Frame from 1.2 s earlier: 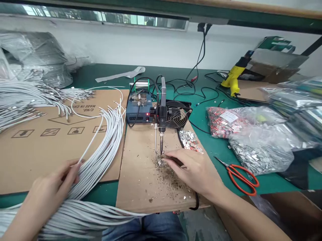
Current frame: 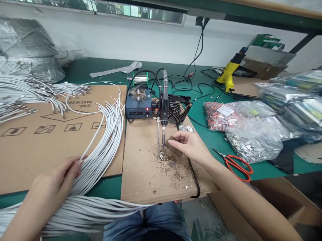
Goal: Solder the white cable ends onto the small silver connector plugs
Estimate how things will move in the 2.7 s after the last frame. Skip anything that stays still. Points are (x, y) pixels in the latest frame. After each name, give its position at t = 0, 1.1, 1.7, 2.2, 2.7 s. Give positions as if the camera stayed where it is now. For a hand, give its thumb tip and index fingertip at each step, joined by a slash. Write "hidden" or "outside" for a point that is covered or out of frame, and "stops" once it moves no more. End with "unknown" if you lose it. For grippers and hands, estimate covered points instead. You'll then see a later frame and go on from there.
brown cleaning sponge: (174, 147) (227, 146) (227, 146) hidden hidden
white cable: (87, 149) (160, 150) (166, 226) (156, 215) (147, 204)
left hand: (77, 167)/(82, 163) (163, 171)/(172, 197) (177, 240)/(179, 233) unknown

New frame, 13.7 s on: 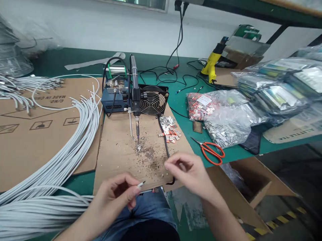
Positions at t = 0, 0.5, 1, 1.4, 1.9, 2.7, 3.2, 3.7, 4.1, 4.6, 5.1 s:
white cable: (83, 199) (110, 181) (113, 177) (114, 176) (115, 174) (114, 173) (115, 172) (115, 173) (115, 173) (115, 173) (115, 176)
silver connector plug: hidden (172, 134) (145, 146) (145, 145) (142, 143) stops
left hand: (145, 189)/(140, 194) (134, 150)/(134, 152) (134, 147)/(136, 152) (135, 147)/(137, 152) (136, 147)/(137, 153) (136, 146)/(137, 151) (137, 147)/(135, 153) (136, 147)/(136, 153) (137, 146)/(137, 149) stops
right hand: (164, 163)/(163, 169) (173, 136)/(170, 138) (145, 147)/(145, 151) (147, 152)/(143, 150) (140, 148)/(143, 144) (141, 147)/(142, 143) (141, 146)/(142, 143) (141, 149)/(141, 143) (142, 147)/(141, 143) stops

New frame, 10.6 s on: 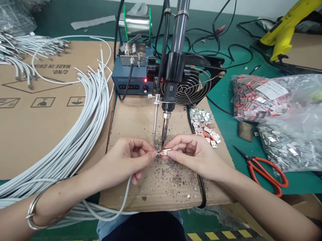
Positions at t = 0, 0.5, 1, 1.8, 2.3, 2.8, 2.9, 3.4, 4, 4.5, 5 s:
white cable: (126, 195) (126, 196) (126, 200) outside outside stops
white cable: hidden hidden hidden hidden (61, 145) hidden hidden outside outside outside outside
left hand: (161, 157)/(155, 161) (162, 158)/(155, 161) (162, 162)/(157, 167) (128, 203)/(133, 202) (61, 155)/(68, 160) unknown
right hand: (163, 154)/(164, 153) (164, 155)/(164, 153) (166, 161)/(163, 158) (222, 183)/(219, 190) (239, 229)/(231, 237) outside outside outside outside outside outside

